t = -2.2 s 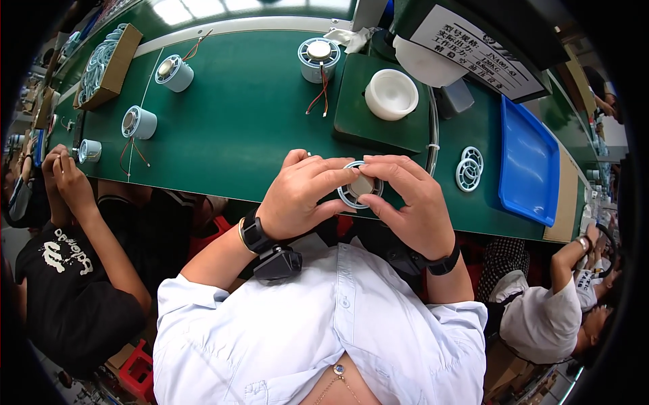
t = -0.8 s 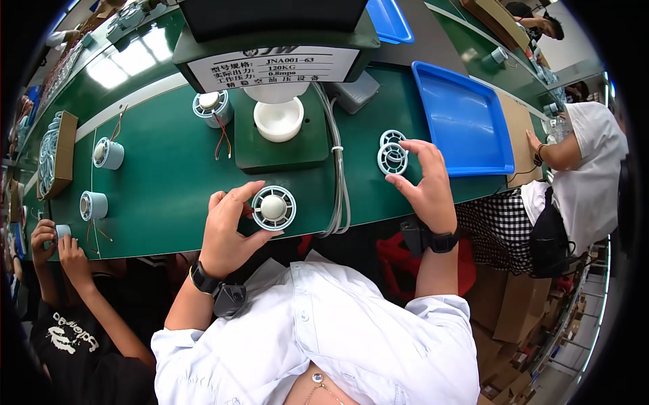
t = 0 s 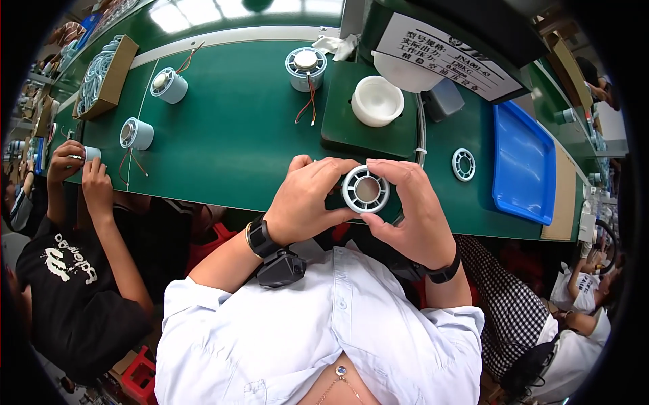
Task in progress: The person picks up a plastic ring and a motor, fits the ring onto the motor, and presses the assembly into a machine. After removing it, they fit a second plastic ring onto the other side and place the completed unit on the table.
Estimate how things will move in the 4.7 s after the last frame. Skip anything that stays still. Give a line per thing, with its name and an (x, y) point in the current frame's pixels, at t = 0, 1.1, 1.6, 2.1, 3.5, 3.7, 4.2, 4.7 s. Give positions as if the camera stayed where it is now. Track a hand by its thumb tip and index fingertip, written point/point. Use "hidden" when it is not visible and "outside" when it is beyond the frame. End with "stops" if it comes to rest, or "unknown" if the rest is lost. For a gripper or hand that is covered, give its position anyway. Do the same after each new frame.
light blue motor with wires: (363, 191) (363, 192) (364, 193) (360, 185) (379, 100) (383, 96) (531, 160) (537, 172)
light blue spoked plastic ring: (365, 189) (363, 190) (364, 191) (360, 184) (381, 93) (384, 88) (536, 160) (543, 171)
light blue motor with wires: hidden hidden hidden (196, 101) (199, 107) (224, 122) (273, 153) (334, 182)
left hand: (358, 215)/(357, 172) (353, 212)/(355, 171) (353, 213)/(355, 170) (352, 204)/(354, 156) (209, 102)/(196, 85) (238, 123)/(231, 94) (279, 176)/(271, 127) (328, 203)/(332, 153)
right hand: (368, 216)/(371, 169) (367, 216)/(362, 170) (366, 218)/(365, 164) (402, 208)/(425, 149) (426, 122)/(433, 95) (379, 110)/(388, 87) (530, 159)/(547, 152) (444, 191)/(457, 157)

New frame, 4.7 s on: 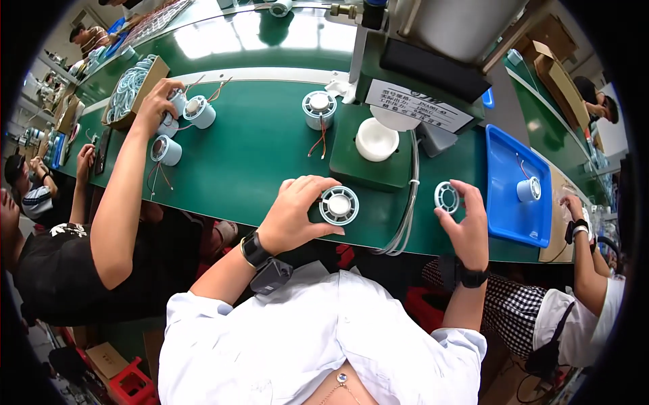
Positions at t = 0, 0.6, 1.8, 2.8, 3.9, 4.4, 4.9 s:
light blue spoked plastic ring: (446, 197) (359, 216) (380, 130) (385, 130) hidden hidden hidden
light blue motor with wires: (339, 206) (358, 216) (378, 146) (383, 140) hidden hidden hidden
left hand: (333, 225)/(337, 182) (347, 235)/(354, 198) (380, 164)/(368, 115) (285, 194)/(279, 163) (285, 192)/(280, 171) (130, 348)/(130, 345) (218, 330)/(221, 330)
right hand: (437, 215)/(448, 184) (355, 240)/(358, 194) (443, 219)/(468, 183) (387, 156)/(398, 132) (439, 226)/(437, 190) (430, 203)/(413, 180) (278, 227)/(274, 202)

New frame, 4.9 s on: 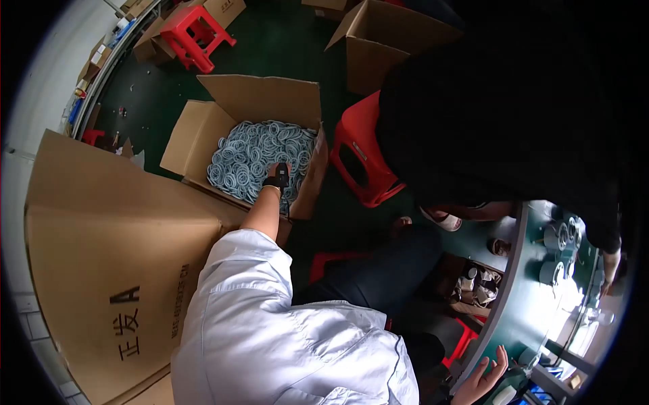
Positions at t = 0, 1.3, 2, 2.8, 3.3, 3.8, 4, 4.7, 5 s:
handful of light blue plastic rings: hidden hidden (314, 142) outside outside outside stops
left hand: (289, 164)/(288, 166) (303, 172)/(304, 168) (320, 147)/(315, 131) outside outside (402, 218)/(409, 215) (297, 114)/(299, 113) (300, 191)/(301, 177) (298, 187)/(290, 176)
right hand: (490, 358)/(501, 348) (502, 327)/(513, 329) (501, 339)/(514, 331) outside outside outside (475, 368)/(492, 357) (507, 356)/(516, 350) (508, 351)/(517, 345)

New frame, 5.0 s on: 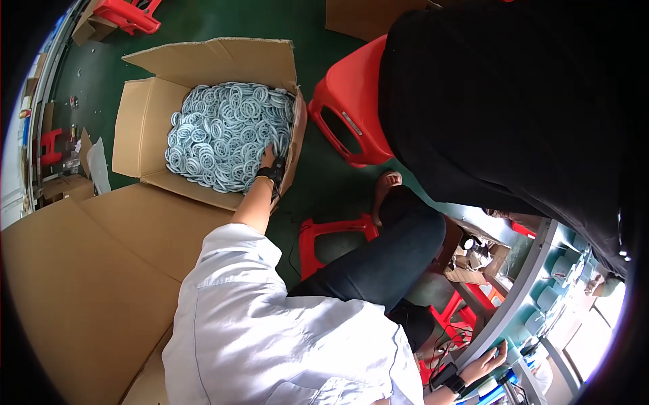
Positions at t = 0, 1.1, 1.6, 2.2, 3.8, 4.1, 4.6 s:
handful of light blue plastic rings: hidden (253, 139) (258, 125) (289, 162) (458, 397) stops
left hand: (283, 157)/(272, 143) (250, 148)/(243, 134) (255, 134)/(245, 111) (283, 175)/(275, 144) (471, 387)/(480, 394) (517, 348)/(532, 341) (518, 328)/(528, 326)
right hand: (497, 351)/(505, 344) (486, 341)/(498, 336) (483, 341)/(499, 337) (482, 352)/(503, 349) (427, 402)/(437, 402) (444, 399)/(452, 398) (440, 404)/(446, 404)

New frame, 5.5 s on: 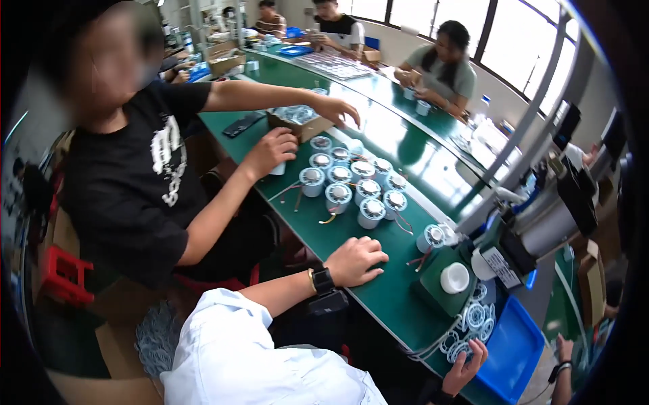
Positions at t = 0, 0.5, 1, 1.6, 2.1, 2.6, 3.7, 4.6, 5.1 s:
light blue motor with wires: (431, 239) (431, 239) (431, 239) (431, 239) (431, 239) (431, 239) (392, 288) (424, 327) (413, 323)
light blue spoked plastic ring: hidden hidden hidden hidden hidden hidden (448, 370) (452, 371) (428, 337)
left hand: (380, 271)/(386, 260) (376, 275)/(382, 263) (377, 273)/(382, 260) (327, 134)/(329, 128) (339, 159)/(345, 148) (391, 262)/(398, 254) (377, 295)/(407, 276) (412, 338)/(439, 318) (404, 333)/(431, 312)
right hand: (461, 352)/(468, 345) (464, 354)/(468, 346) (465, 359)/(474, 349) (467, 360)/(474, 352) (470, 360)/(476, 350) (467, 364)/(475, 358) (452, 376)/(463, 370) (446, 374)/(464, 368) (425, 344)/(453, 317)

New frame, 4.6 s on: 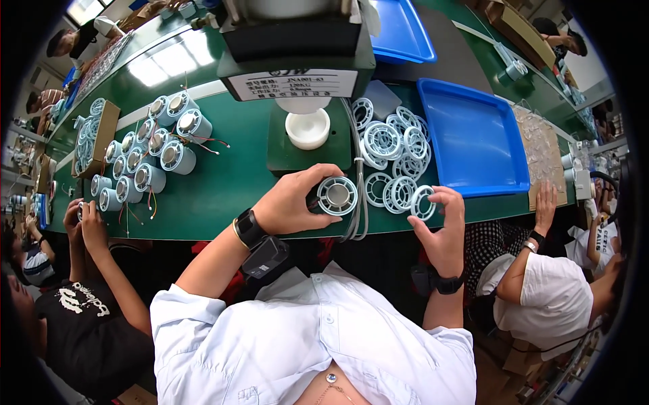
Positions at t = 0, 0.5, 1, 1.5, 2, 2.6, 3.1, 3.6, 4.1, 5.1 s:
light blue motor with wires: (337, 195) (322, 201) (315, 202) (318, 202) (322, 202) (316, 198) (320, 126) (321, 128) (318, 124) (506, 138)
light blue spoked plastic ring: (424, 202) (356, 198) (320, 202) (322, 202) (324, 201) (317, 197) (321, 119) (321, 122) (317, 118) (512, 136)
light blue motor with wires: (194, 126) (194, 126) (194, 126) (194, 126) (194, 126) (194, 126) (194, 126) (191, 124) (249, 166) (277, 190)
left hand: (333, 220)/(341, 176) (319, 223)/(324, 179) (308, 222)/(306, 179) (308, 223)/(307, 181) (309, 221)/(307, 181) (308, 215)/(303, 169) (317, 142)/(312, 103) (223, 123)/(212, 99) (250, 186)/(261, 147) (284, 217)/(272, 170)
right hand: (415, 219)/(429, 200) (347, 222)/(347, 171) (313, 226)/(298, 179) (316, 225)/(301, 178) unknown

